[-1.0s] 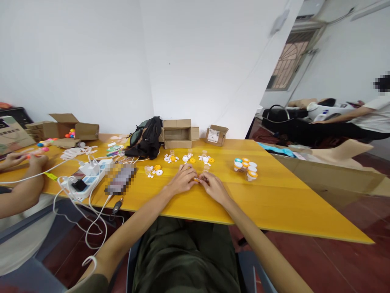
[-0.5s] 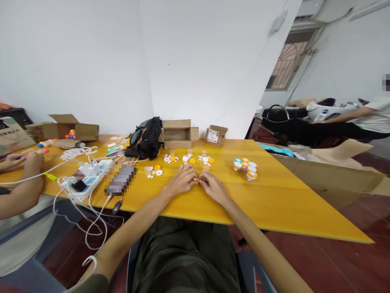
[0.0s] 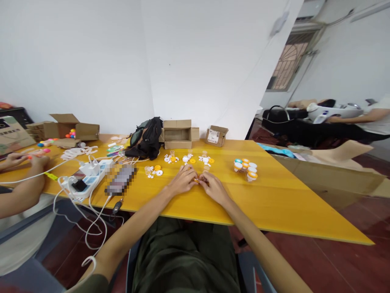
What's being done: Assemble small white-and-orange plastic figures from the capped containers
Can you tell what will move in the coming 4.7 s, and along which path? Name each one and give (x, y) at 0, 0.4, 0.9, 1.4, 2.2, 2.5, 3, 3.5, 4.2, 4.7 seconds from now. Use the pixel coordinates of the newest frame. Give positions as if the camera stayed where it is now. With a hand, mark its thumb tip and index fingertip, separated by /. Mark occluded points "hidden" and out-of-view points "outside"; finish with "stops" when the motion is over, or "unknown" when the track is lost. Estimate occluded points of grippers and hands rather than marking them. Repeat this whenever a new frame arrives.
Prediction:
left hand: (198, 182)/(198, 182) (198, 182)/(198, 182) (197, 182)/(198, 182) (198, 181)/(198, 181) (197, 180)/(199, 178) (196, 183)/(200, 177) (195, 179)/(199, 180) (193, 175)/(196, 178) (193, 173)/(196, 176) (192, 177)/(199, 177)

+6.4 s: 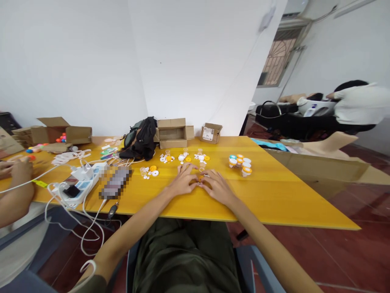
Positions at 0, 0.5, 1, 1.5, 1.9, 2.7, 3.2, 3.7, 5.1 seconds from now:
left hand: (198, 184)/(198, 184) (198, 183)/(200, 184) (196, 177)/(198, 181) (199, 180)/(199, 184) (199, 181)/(200, 184) (191, 177)/(197, 176) (184, 176)/(188, 174) (185, 173)/(188, 174) (191, 168)/(191, 166)
right hand: (200, 182)/(198, 183) (201, 182)/(195, 184) (201, 179)/(200, 184) (202, 179)/(202, 183) (202, 179)/(202, 183) (199, 184)/(196, 180) (194, 181)/(190, 177) (190, 181)/(184, 179) (190, 171)/(188, 168)

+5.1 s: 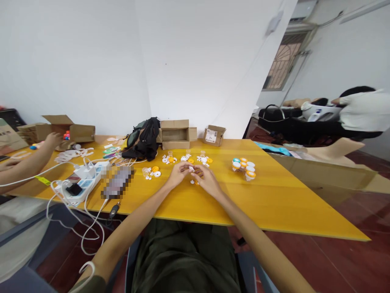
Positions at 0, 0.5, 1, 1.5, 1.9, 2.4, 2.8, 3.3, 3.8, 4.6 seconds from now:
right hand: (192, 173)/(189, 170) (192, 169)/(190, 170) (193, 168)/(192, 171) (191, 169)/(190, 172) (194, 167)/(192, 169) (194, 167)/(194, 169) (194, 165)/(194, 170) (193, 166)/(193, 173) (195, 164)/(195, 171) (195, 171)/(194, 173)

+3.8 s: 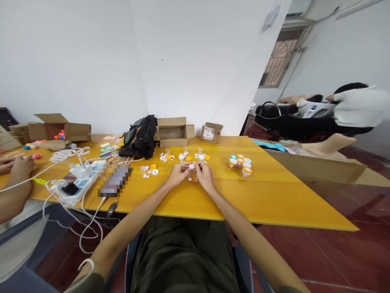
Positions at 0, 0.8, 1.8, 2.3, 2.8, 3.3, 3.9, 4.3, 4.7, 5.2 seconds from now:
left hand: (192, 171)/(195, 166) (189, 171)/(195, 169) (189, 167)/(192, 169) (188, 171)/(190, 173) (187, 165)/(191, 166) (192, 165)/(192, 164) (195, 167)/(194, 166) (194, 167)/(193, 168) (188, 167)/(189, 167) (186, 171)/(190, 172)
right hand: (192, 161)/(193, 168) (193, 169)/(192, 171) (192, 167)/(190, 171) (193, 165)/(192, 169) (191, 166)/(187, 168) (191, 164)/(189, 168) (193, 161)/(193, 172) (192, 161)/(192, 173) (193, 164)/(192, 172) (194, 170)/(193, 174)

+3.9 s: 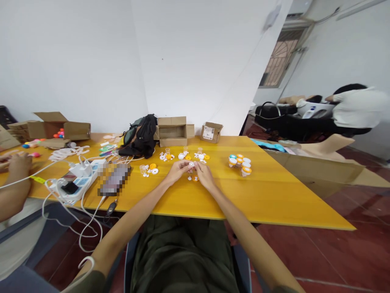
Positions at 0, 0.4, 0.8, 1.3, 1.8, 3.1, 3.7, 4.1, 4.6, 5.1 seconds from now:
small white plastic piece: (190, 178) (190, 178) (190, 178) (190, 178) (190, 178) (190, 178) (191, 174) (192, 170) (192, 173) (191, 175)
left hand: (195, 166)/(194, 165) (194, 166)/(192, 167) (188, 166)/(189, 167) (186, 171)/(190, 172) (190, 178)/(191, 176) (188, 172)/(189, 176) (186, 166)/(186, 169) (192, 168)/(190, 171) stops
right hand: (193, 161)/(193, 171) (191, 160)/(192, 172) (193, 164)/(192, 171) (194, 170)/(193, 173) (192, 178)/(193, 177) (197, 175)/(190, 172) (189, 179)/(186, 180) (189, 172)/(188, 171) (191, 173)/(188, 173) (195, 173)/(192, 175)

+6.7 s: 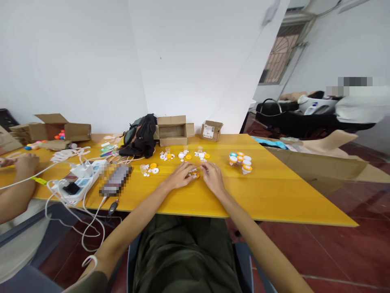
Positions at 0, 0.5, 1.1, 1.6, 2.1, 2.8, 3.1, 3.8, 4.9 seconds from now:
orange plastic cap: (196, 176) (196, 176) (196, 176) (196, 176) (196, 176) (193, 174) hidden hidden (179, 175)
white plastic disc: (194, 170) hidden hidden hidden hidden (189, 169) (187, 170) hidden (183, 170)
clear plastic cup: (202, 166) (202, 166) (201, 167) (201, 168) (200, 164) (195, 165) hidden hidden (181, 165)
left hand: (196, 177)/(199, 170) (194, 177)/(196, 176) (195, 178)/(196, 175) (193, 178)/(194, 175) (187, 174)/(196, 172) (176, 161)/(181, 158) (176, 160)/(180, 158) (175, 157)/(178, 155) (172, 153)/(172, 154)
right hand: (201, 166)/(197, 168) (200, 167)/(199, 169) (197, 171)/(196, 174) (200, 172)/(199, 175) (198, 162)/(196, 159) (187, 169)/(188, 164) (181, 175)/(183, 169) (174, 173)/(168, 165) (176, 178)/(176, 165)

